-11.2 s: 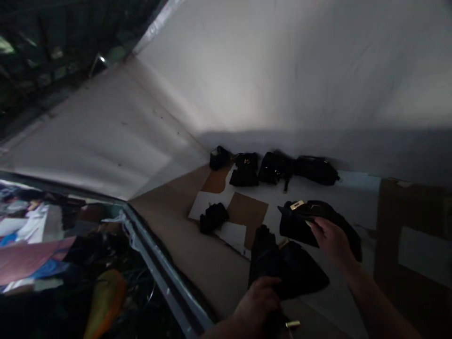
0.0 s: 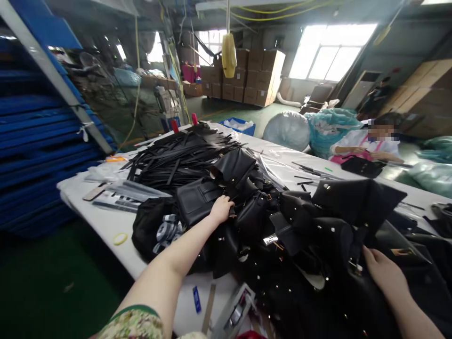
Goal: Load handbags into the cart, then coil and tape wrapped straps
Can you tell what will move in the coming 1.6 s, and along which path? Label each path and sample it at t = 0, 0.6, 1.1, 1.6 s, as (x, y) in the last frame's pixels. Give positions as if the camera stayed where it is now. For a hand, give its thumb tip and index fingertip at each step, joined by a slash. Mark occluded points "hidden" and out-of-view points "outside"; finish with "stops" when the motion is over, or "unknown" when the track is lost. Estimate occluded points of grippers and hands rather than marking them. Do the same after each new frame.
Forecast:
bunch of black handbags with gold buckles: (219, 186) (217, 201) hidden hidden
black handbag with gold studs: (350, 226) (442, 329) hidden hidden
left hand: (229, 210)/(233, 207) (201, 290)/(200, 269) unknown
right hand: (363, 249)/(362, 256) outside unknown

